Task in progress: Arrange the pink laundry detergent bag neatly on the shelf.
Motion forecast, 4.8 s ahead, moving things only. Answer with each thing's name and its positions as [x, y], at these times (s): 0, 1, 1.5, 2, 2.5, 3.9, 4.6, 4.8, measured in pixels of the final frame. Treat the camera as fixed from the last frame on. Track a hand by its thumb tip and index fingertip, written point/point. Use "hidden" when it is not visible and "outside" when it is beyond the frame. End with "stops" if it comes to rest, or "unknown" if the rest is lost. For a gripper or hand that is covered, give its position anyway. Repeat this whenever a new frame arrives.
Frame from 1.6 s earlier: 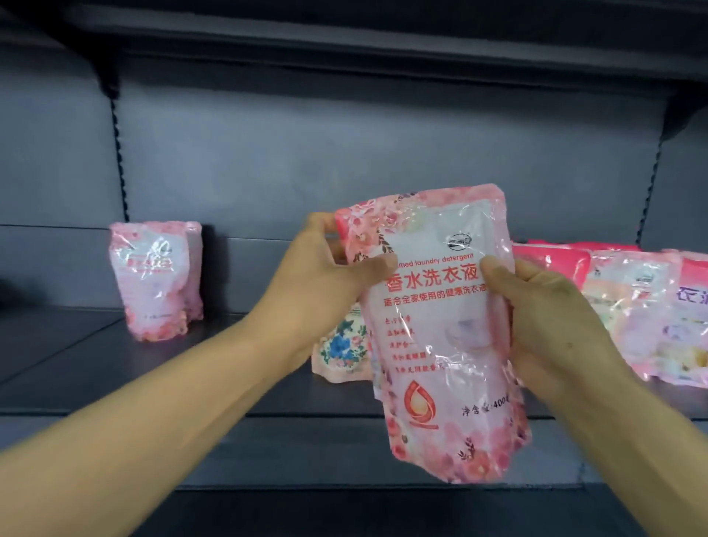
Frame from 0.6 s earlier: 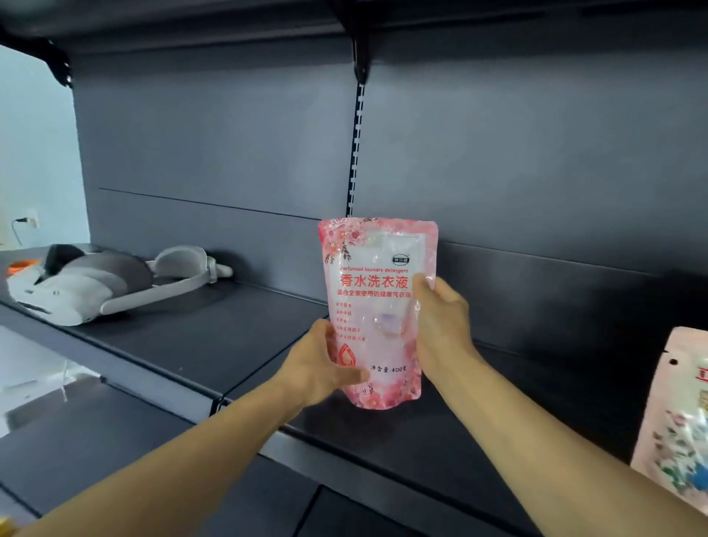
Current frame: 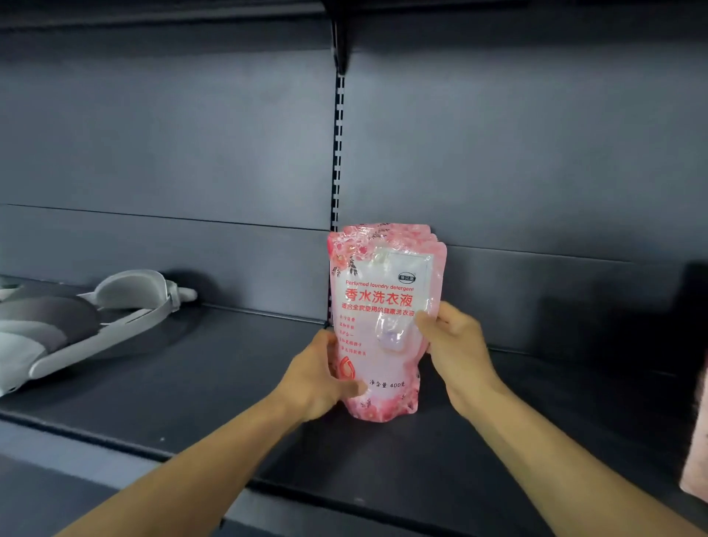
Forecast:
pink floral perfumed detergent pouch: [384, 327] [377, 321] [378, 320] [370, 316] stops
left hand: [364, 390]/[346, 344] [368, 400]/[348, 350] [364, 400]/[336, 337] [439, 425]/[438, 362] outside outside outside unknown
right hand: [418, 315]/[403, 304] [407, 337]/[401, 337] [401, 349]/[405, 335] [509, 432]/[522, 377] outside outside unknown

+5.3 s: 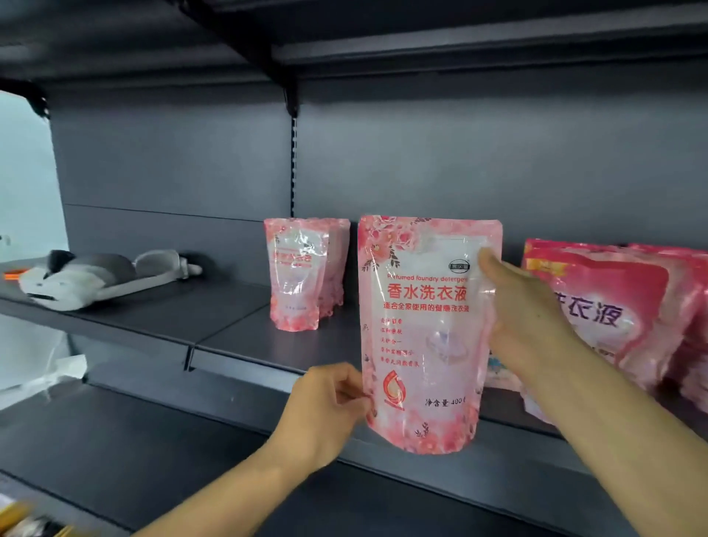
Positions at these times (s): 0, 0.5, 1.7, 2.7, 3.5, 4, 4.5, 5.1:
pink floral perfumed detergent pouch: [426, 332] [314, 288] [273, 287] stops
hot pink detergent pouch with baby picture: [603, 316] [603, 316] [603, 316] [603, 316] [603, 316] [603, 316] [603, 316] [589, 343]
left hand: [362, 408]/[373, 409] [269, 338]/[272, 339] [265, 341]/[254, 308] [269, 336]/[259, 306] [240, 325]/[237, 282] [322, 346]/[330, 307] [467, 352]/[470, 308] [504, 343]/[490, 306]
right hand: [475, 249]/[456, 261] [346, 232]/[330, 239] [293, 277]/[292, 292] [296, 236]/[304, 266] [293, 305]/[307, 281] [370, 334]/[385, 307] [599, 324]/[649, 290] [635, 277]/[619, 307]

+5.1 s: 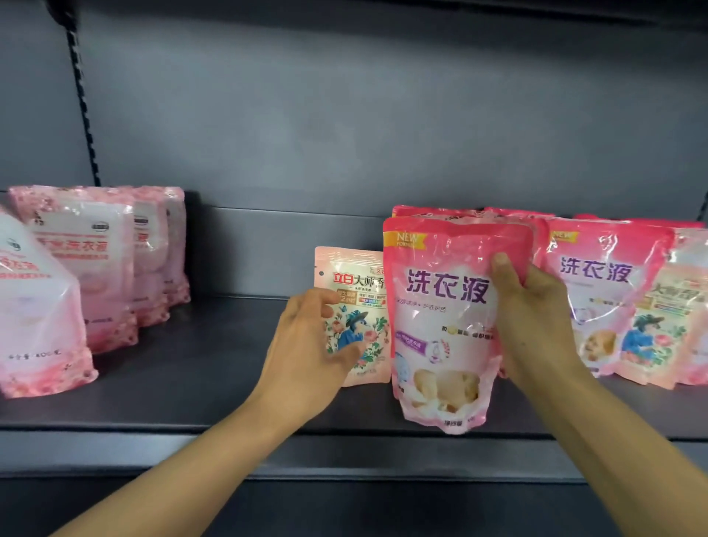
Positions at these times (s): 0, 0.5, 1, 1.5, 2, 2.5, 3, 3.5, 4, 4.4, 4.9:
hot pink detergent pouch with baby picture: [451, 323] [340, 327] [252, 267] [251, 276] [368, 295] [616, 328] [666, 328] [664, 322] [684, 304] stops
pink floral perfumed detergent pouch: hidden [451, 292] [451, 292] [451, 292] [451, 292] [451, 292] [451, 292] [451, 292] [451, 292] [455, 300] [494, 314]
left hand: [363, 338]/[346, 292] [320, 356]/[294, 314] [248, 328]/[219, 291] [255, 339]/[227, 283] [361, 353]/[344, 296] [595, 381]/[564, 334] [658, 374]/[609, 336] [644, 373]/[610, 332] [561, 352]/[547, 306] [451, 328]/[438, 283] [459, 360]/[440, 308]
right hand: [491, 245]/[478, 279] [366, 223]/[353, 240] [273, 202]/[259, 211] [275, 204]/[260, 207] [414, 198]/[398, 203] [689, 243]/[669, 247] outside outside/[703, 255] [589, 274]/[597, 234] [498, 240]/[504, 206] [523, 222]/[533, 236]

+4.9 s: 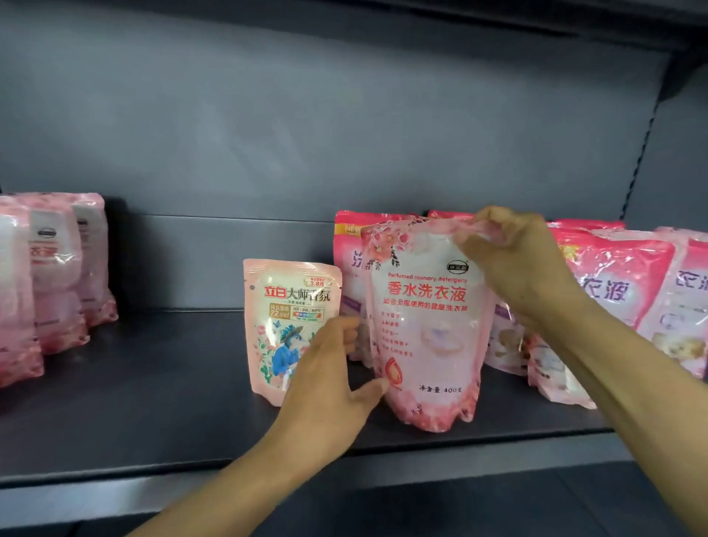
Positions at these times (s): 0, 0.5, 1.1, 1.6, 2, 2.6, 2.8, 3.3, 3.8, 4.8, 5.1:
pink floral perfumed detergent pouch: [428, 323] [344, 369] [167, 319] [187, 277] [187, 260] [178, 262] [182, 262] [180, 260] [163, 256] stops
left hand: [393, 373]/[371, 320] [242, 240]/[265, 247] [84, 199]/[85, 223] [152, 227]/[128, 214] [193, 311]/[139, 282] [185, 311]/[144, 288] [186, 312]/[149, 289] [188, 311]/[145, 288] [193, 263]/[176, 233] [453, 321]/[435, 282] [456, 339]/[431, 301]
right hand: [452, 230]/[460, 244] [357, 214]/[383, 225] [189, 221]/[193, 230] [192, 210]/[188, 214] [193, 205]/[188, 206] [181, 206]/[178, 208] [184, 207]/[186, 209] [187, 214]/[187, 207] [220, 182]/[218, 171] [435, 249]/[445, 250] [476, 229]/[467, 241]

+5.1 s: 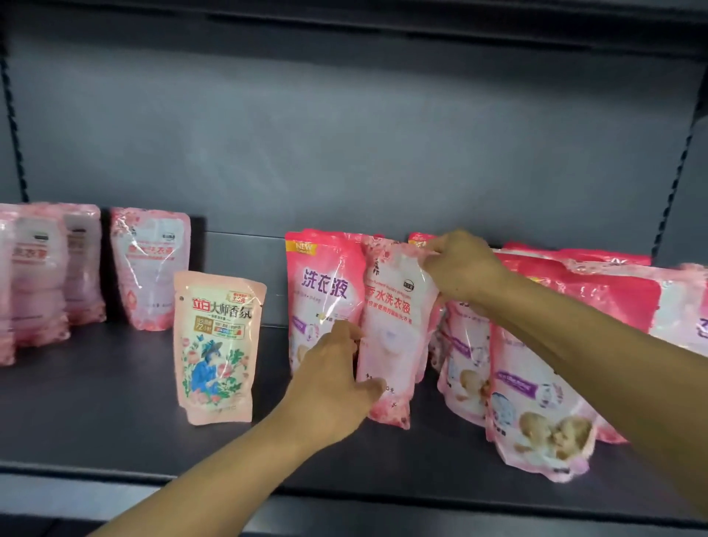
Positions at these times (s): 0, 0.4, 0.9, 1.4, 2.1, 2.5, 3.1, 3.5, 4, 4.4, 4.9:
pink floral perfumed detergent pouch: [393, 330] [435, 352] [428, 356] [315, 346] [102, 306] [133, 292] [134, 282] [130, 278] [129, 279] [121, 278] [121, 278]
left hand: [384, 375]/[367, 329] [436, 421]/[392, 339] [430, 419]/[385, 365] [278, 385]/[246, 367] [28, 308]/[24, 318] [74, 299]/[81, 301] [95, 295]/[93, 292] [143, 332]/[104, 302] [125, 332]/[100, 305] [121, 335]/[109, 283] [196, 393]/[192, 337]
right hand: [427, 253]/[421, 267] [481, 276]/[482, 298] [445, 258]/[444, 275] [317, 218]/[323, 241] [108, 212]/[109, 215] [135, 219]/[141, 228] [142, 223]/[144, 233] [143, 230]/[137, 211] [137, 234]/[132, 230] [137, 210]/[150, 201] [238, 303]/[243, 302]

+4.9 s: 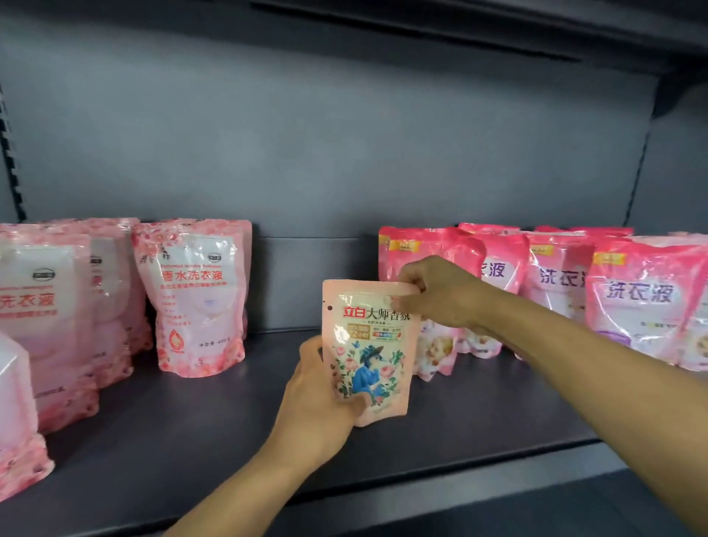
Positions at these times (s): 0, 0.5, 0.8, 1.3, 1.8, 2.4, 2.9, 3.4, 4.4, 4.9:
small peach pouch with lady illustration: [371, 350] [553, 354] [691, 358] outside outside outside stops
left hand: [363, 398]/[343, 345] [540, 398]/[524, 359] [679, 409]/[656, 367] outside outside outside outside/[705, 314] outside outside outside
right hand: [388, 304]/[397, 303] [564, 283]/[586, 293] [704, 285]/[694, 286] outside outside outside [682, 251]/[690, 232] [660, 251]/[673, 250] outside outside

